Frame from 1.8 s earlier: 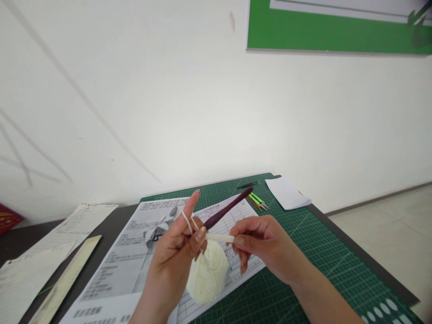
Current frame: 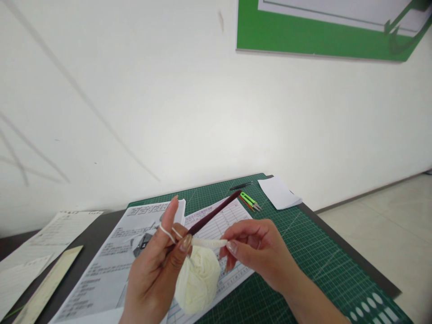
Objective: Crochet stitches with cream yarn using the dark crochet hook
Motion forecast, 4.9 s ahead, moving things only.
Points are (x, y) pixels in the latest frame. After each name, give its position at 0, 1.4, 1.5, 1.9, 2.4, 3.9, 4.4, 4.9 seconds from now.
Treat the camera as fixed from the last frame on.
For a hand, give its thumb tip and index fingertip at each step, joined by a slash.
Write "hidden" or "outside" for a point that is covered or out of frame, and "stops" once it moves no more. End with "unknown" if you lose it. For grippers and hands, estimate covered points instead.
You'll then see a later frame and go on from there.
dark maroon crochet hook: (203, 221) (205, 222) (205, 222) (206, 223) (209, 223) (213, 225) stops
cream crocheted strip with working yarn: (209, 243) (210, 244) (211, 244) (211, 245) (211, 247) (214, 250) stops
left hand: (188, 235)/(174, 202) (189, 234)/(176, 201) (189, 234)/(176, 201) (190, 237)/(177, 203) (191, 237)/(179, 204) (198, 238)/(184, 203) stops
right hand: (224, 247)/(223, 243) (223, 252)/(222, 245) (224, 256)/(222, 246) (223, 251)/(220, 246) (220, 250)/(221, 247) (215, 261)/(221, 252) (215, 260)/(223, 252) (214, 254)/(218, 252)

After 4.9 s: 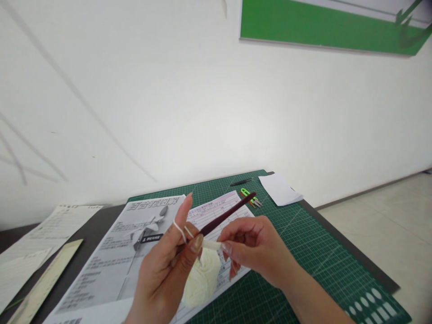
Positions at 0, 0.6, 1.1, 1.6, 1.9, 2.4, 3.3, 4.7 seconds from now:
dark maroon crochet hook: (217, 222) (217, 223) (218, 224) (220, 224) (222, 225) (223, 226) (225, 228) (228, 231)
cream crocheted strip with working yarn: (216, 246) (216, 246) (216, 246) (217, 246) (218, 247) (220, 246) (225, 246) (223, 249)
left hand: (200, 234)/(187, 199) (201, 234)/(189, 200) (204, 235)/(190, 200) (204, 237)/(193, 200) (207, 237)/(197, 201) (208, 237)/(198, 203) (212, 235)/(202, 201) (211, 234)/(204, 202)
right hand: (217, 250)/(220, 248) (214, 255)/(217, 249) (215, 254)/(219, 251) (214, 252)/(218, 253) (212, 257)/(220, 250) (212, 254)/(218, 252) (211, 255)/(213, 255) (210, 255)/(215, 251)

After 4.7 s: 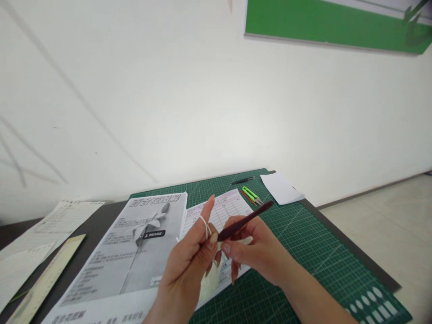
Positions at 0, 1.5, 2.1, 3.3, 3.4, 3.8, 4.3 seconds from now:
dark maroon crochet hook: (234, 229) (236, 227) (240, 229) (242, 243) (245, 245) (243, 241) (237, 228)
cream crocheted strip with working yarn: (228, 246) (224, 243) (231, 244) (234, 271) (241, 269) (238, 261) (231, 245)
left hand: (217, 231)/(208, 199) (223, 247)/(214, 198) (176, 210)/(174, 225) (188, 232)/(206, 210) (214, 243)/(220, 264) (211, 275)/(229, 215) (223, 234)/(214, 199)
right hand: (216, 252)/(220, 248) (226, 235)/(227, 232) (235, 236)/(234, 233) (238, 262)/(234, 253) (244, 257)/(237, 249) (241, 251)/(238, 245) (225, 235)/(226, 232)

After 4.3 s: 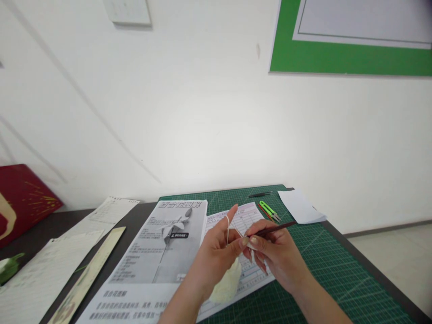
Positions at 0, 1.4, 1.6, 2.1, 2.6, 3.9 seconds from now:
dark maroon crochet hook: (260, 234) (251, 233) (254, 236) (259, 232) (274, 237) (272, 247)
cream crocheted strip with working yarn: (254, 248) (243, 248) (245, 251) (245, 249) (242, 244) (247, 287)
left hand: (248, 237)/(238, 207) (244, 240)/(233, 200) (241, 245)/(234, 202) (237, 248)/(230, 204) (236, 243)/(223, 201) (231, 287)/(231, 219)
right hand: (250, 238)/(250, 236) (255, 230)/(252, 228) (259, 230)/(255, 228) (266, 231)/(262, 226) (268, 240)/(273, 234) (281, 237)/(273, 245)

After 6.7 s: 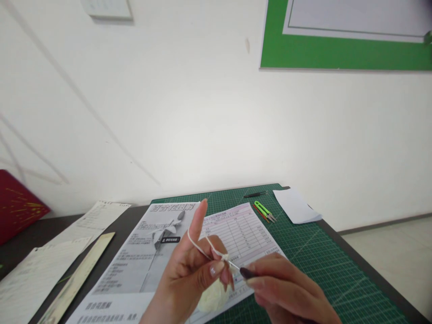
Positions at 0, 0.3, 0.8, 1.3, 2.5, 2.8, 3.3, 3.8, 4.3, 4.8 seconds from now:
dark maroon crochet hook: (260, 280) (287, 275) (279, 257) (257, 242) (268, 253) (267, 250) (268, 250) (267, 247) (265, 249) (265, 252)
cream crocheted strip with working yarn: (226, 268) (229, 273) (232, 276) (237, 258) (225, 263) (224, 266) (225, 272) (225, 275) (223, 283) (223, 287)
left hand: (218, 261)/(201, 204) (220, 267)/(214, 210) (220, 266)/(217, 213) (229, 258)/(218, 214) (223, 260)/(222, 210) (218, 260)/(222, 211) (213, 267)/(223, 216) (212, 266)/(222, 220) (214, 276)/(228, 223) (213, 276)/(233, 223)
right hand: (259, 301)/(259, 292) (281, 282)/(269, 272) (292, 255)/(279, 258) (261, 233)/(254, 232) (266, 260)/(264, 250) (269, 253)/(267, 245) (273, 252)/(270, 251) (275, 244)/(271, 245) (274, 249)/(272, 250) (274, 252)/(273, 254)

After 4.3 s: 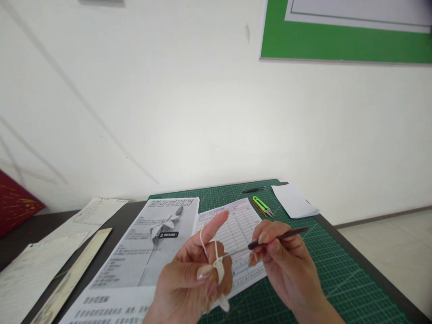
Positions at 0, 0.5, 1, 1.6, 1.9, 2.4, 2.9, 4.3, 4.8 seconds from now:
dark maroon crochet hook: (263, 242) (263, 245) (267, 249) (268, 249) (255, 236) (255, 232) (255, 231) (253, 247) (254, 256)
cream crocheted strip with working yarn: (220, 277) (219, 281) (216, 284) (219, 288) (231, 267) (234, 258) (231, 256) (229, 269) (233, 287)
left hand: (210, 270)/(226, 217) (209, 270)/(230, 217) (206, 270)/(228, 220) (208, 275)/(224, 222) (222, 272)/(223, 226) (230, 261)/(230, 220) (231, 258)/(223, 211) (225, 275)/(232, 223) (227, 295)/(241, 241)
right hand: (272, 242)/(270, 243) (272, 245)/(271, 248) (274, 250)/(271, 253) (280, 246)/(275, 251) (259, 224)/(254, 228) (259, 225)/(251, 228) (257, 224)/(251, 227) (262, 244)/(255, 244) (266, 241)/(259, 253)

